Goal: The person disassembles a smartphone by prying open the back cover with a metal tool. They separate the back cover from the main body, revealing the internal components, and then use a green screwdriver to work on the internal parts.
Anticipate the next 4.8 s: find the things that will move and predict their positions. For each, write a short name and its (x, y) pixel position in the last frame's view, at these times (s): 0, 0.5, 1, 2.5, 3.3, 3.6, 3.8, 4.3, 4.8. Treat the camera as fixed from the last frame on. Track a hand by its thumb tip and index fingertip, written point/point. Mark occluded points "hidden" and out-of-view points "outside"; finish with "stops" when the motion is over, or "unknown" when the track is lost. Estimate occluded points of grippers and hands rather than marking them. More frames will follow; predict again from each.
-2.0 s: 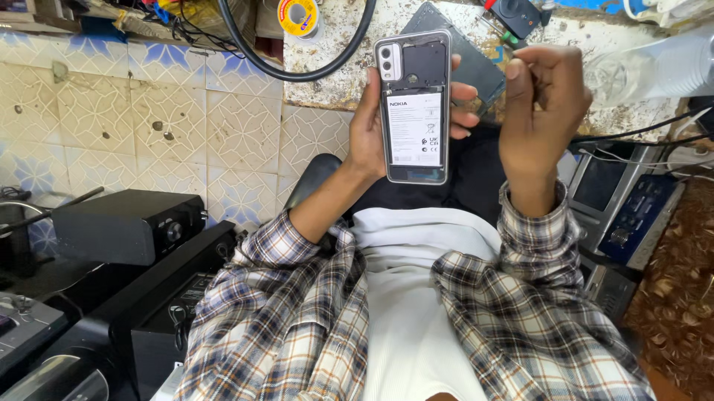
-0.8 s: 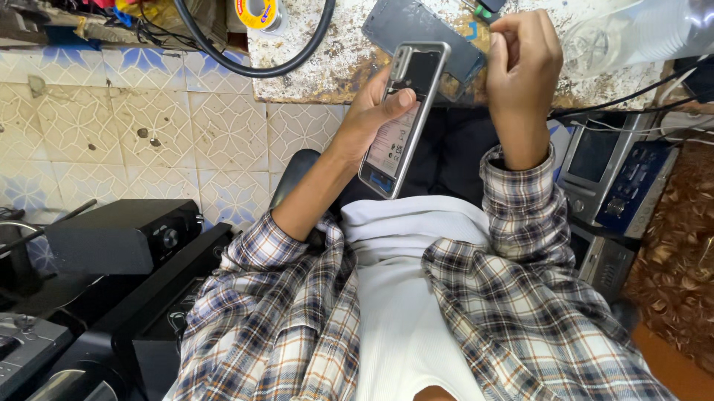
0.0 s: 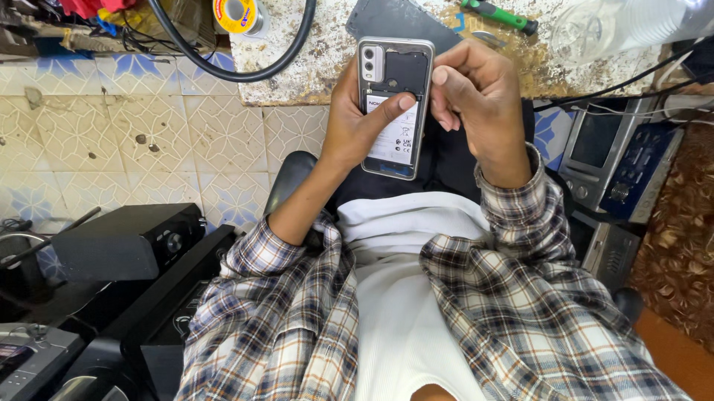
Nokia smartphone without back cover: (394, 108) (399, 113) (396, 107) (387, 100) (373, 96) (341, 78) (315, 72) (312, 77) (340, 83)
left hand: (411, 95)/(396, 62) (416, 99)/(399, 67) (412, 91)/(397, 64) (399, 81)/(379, 52) (382, 68)/(365, 48) (332, 55)/(318, 33) (296, 49)/(306, 48) (256, 58)/(301, 3) (311, 66)/(338, 19)
right hand: (436, 65)/(438, 78) (437, 77)/(441, 83) (432, 68)/(434, 77) (420, 41)/(424, 37) (436, 33)/(412, 21) (405, 31)/(392, 25) (351, 61)/(348, 51) (381, 97)/(370, 72) (395, 115)/(377, 111)

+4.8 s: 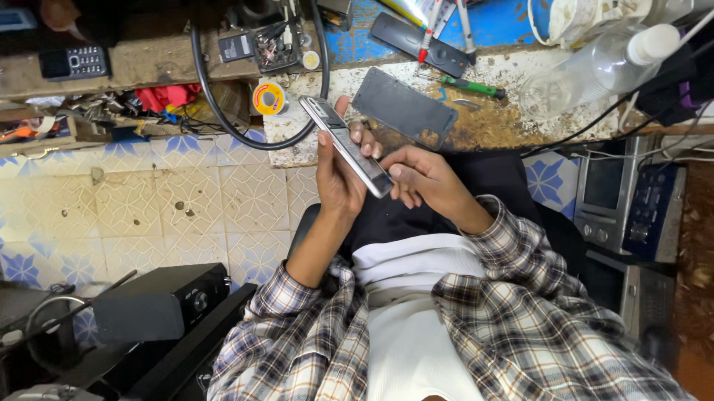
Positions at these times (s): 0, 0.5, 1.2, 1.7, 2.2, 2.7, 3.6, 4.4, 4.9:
Nokia smartphone without back cover: (347, 146) (361, 153) (379, 170) (377, 184) (372, 182) (376, 181) (391, 186) (386, 182) (385, 180)
small thin metal pry tool: (467, 104) (467, 104) (478, 152) (401, 180) (404, 175) (404, 167) (412, 157) (401, 161) (407, 160)
left hand: (323, 135)/(344, 100) (340, 140)/(354, 130) (375, 157)/(384, 134) (390, 184)/(396, 166) (391, 182)/(397, 165) (398, 177)/(394, 162) (397, 170)/(397, 160) (378, 153)/(383, 158) (393, 152)/(387, 162)
right hand: (393, 167)/(379, 165) (473, 131)/(476, 114) (477, 149)/(485, 155) (412, 176)/(398, 169) (414, 177)/(407, 171) (419, 170)/(406, 166) (420, 154)/(416, 153) (415, 162)/(407, 158) (414, 148)/(409, 150)

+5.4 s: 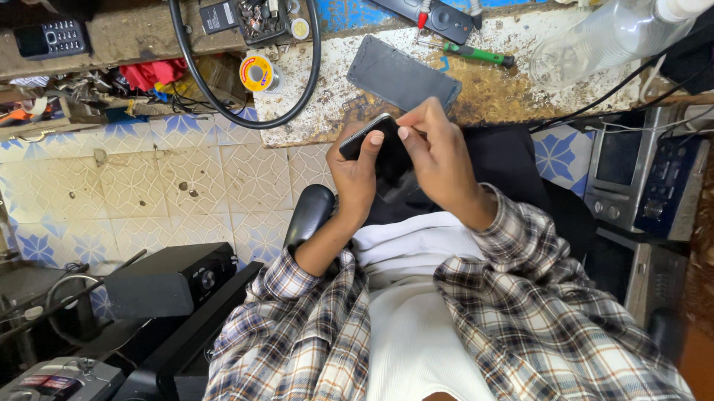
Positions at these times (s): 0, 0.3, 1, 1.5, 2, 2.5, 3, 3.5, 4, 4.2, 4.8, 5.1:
Nokia smartphone without back cover: (382, 154) (377, 150) (370, 152) (368, 147) (362, 144) (366, 131) (352, 132) (355, 126) (349, 122) (351, 125) (328, 130) (326, 127)
small thin metal pry tool: (400, 140) (397, 141) (390, 143) (400, 139) (409, 134) (419, 136) hidden hidden hidden (399, 130) (404, 173) (405, 170)
left hand: (379, 128)/(379, 138) (374, 118)/(375, 129) (350, 117)/(352, 135) (355, 121)/(355, 136) (320, 103)/(334, 120) (393, 146)/(386, 135) (387, 145)/(378, 125) (392, 143)/(378, 122) (383, 129)/(365, 110) (383, 123)/(364, 109) (323, 127)/(351, 137) (320, 126)/(349, 133)
right hand: (406, 126)/(406, 124) (404, 126)/(399, 122) (407, 149)/(399, 141) (397, 137)/(392, 133) (419, 137)/(412, 132) (428, 145)/(425, 125) (421, 156)/(412, 145) (423, 138)/(413, 134) (408, 132)/(401, 127) (415, 129)/(408, 131) (396, 175)/(386, 164) (404, 170)/(394, 160)

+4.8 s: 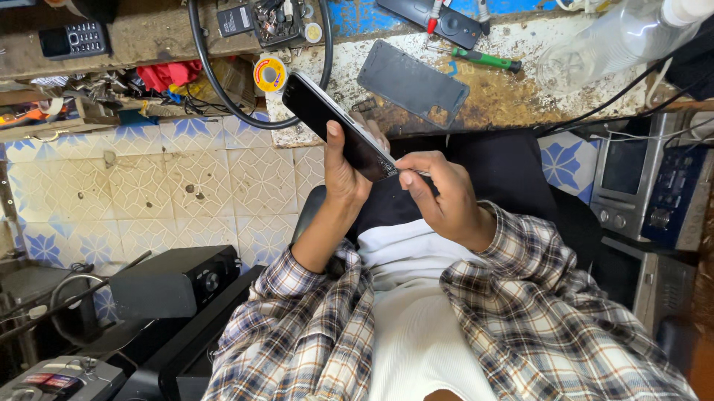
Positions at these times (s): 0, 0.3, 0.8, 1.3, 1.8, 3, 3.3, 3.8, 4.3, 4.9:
Nokia smartphone without back cover: (340, 128) (339, 126) (335, 126) (340, 126) (343, 128) (343, 128) (340, 132) (341, 125) (365, 131) (407, 149)
small thin metal pry tool: (415, 170) (416, 167) (416, 160) (415, 146) (427, 162) (423, 153) (418, 149) (409, 143) hidden hidden
left hand: (336, 125)/(363, 136) (333, 124)/(361, 132) (343, 117)/(340, 122) (359, 120)/(337, 114) (355, 117)/(354, 123) (366, 127)/(341, 121) (365, 129)/(340, 115) (346, 112)/(337, 116) (377, 132)/(359, 111) (411, 159)/(403, 136)
right hand: (408, 172)/(398, 161) (416, 167)/(405, 158) (417, 162)/(408, 155) (411, 141)/(409, 140) (424, 161)/(415, 155) (416, 148)/(408, 150) (407, 147)/(403, 142) (415, 145)/(403, 135) (448, 125)/(428, 120) (500, 117)/(481, 116)

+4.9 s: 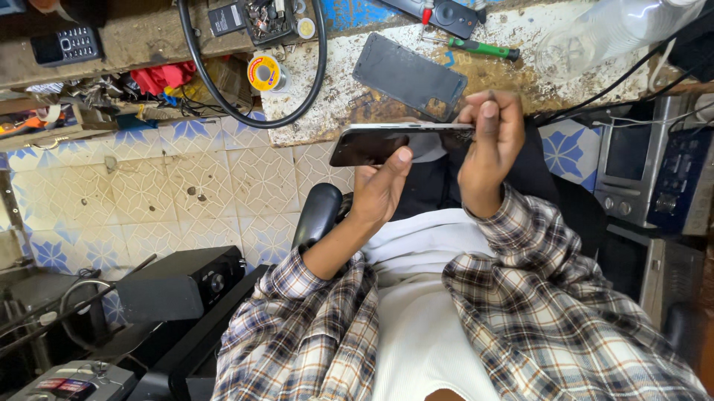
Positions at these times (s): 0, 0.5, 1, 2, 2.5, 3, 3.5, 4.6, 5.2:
Nokia smartphone without back cover: (402, 143) (475, 173) (469, 187) (459, 207) (466, 197) (456, 220) (468, 208) (464, 208) (462, 206)
left hand: (406, 153)/(397, 130) (443, 242)/(482, 163) (462, 208)/(495, 171) (480, 211)/(502, 189) (471, 210)/(492, 173) (470, 228)/(491, 196) (489, 219)/(498, 196) (487, 226)/(488, 188) (452, 192)/(477, 192)
right hand: (494, 105)/(475, 105) (570, 97)/(556, 92) (502, 137)/(475, 122) (479, 207)/(466, 205) (469, 203)/(474, 205) (478, 209)/(487, 207) (493, 210)/(488, 207) (494, 197)/(494, 207) (492, 203)/(485, 196)

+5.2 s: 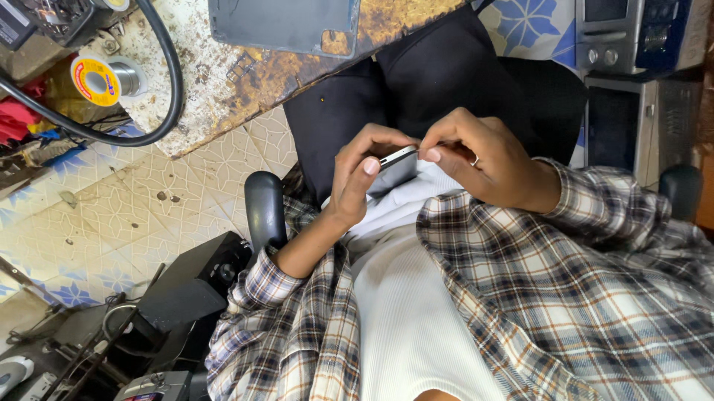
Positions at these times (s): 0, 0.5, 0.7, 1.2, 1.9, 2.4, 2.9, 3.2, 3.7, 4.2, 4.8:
Nokia smartphone without back cover: (393, 168) (390, 172) (393, 174) (391, 166) (378, 157) (373, 166) (365, 173) (354, 166) (351, 167) (335, 140) (359, 114)
small thin metal pry tool: (452, 155) (435, 154) (421, 158) hidden hidden hidden hidden hidden (399, 136) (397, 111) hidden
left hand: (372, 161)/(409, 140) (364, 161)/(404, 148) (367, 165)/(404, 152) (369, 150)/(394, 131) (354, 112)/(373, 117) (353, 121)/(370, 110) (343, 130)/(364, 106) (322, 122)/(345, 97) (320, 123)/(340, 99) (265, 112)/(281, 84) (279, 113)/(327, 69)
right hand: (429, 150)/(420, 142) (427, 154)/(418, 154) (425, 153)/(425, 159) (412, 138)/(410, 135) (404, 126)/(403, 119) (407, 127)/(406, 123) (408, 142)/(407, 138) (402, 139)/(399, 136) (403, 141)/(403, 139) (405, 112)/(404, 109) (433, 72)/(434, 65)

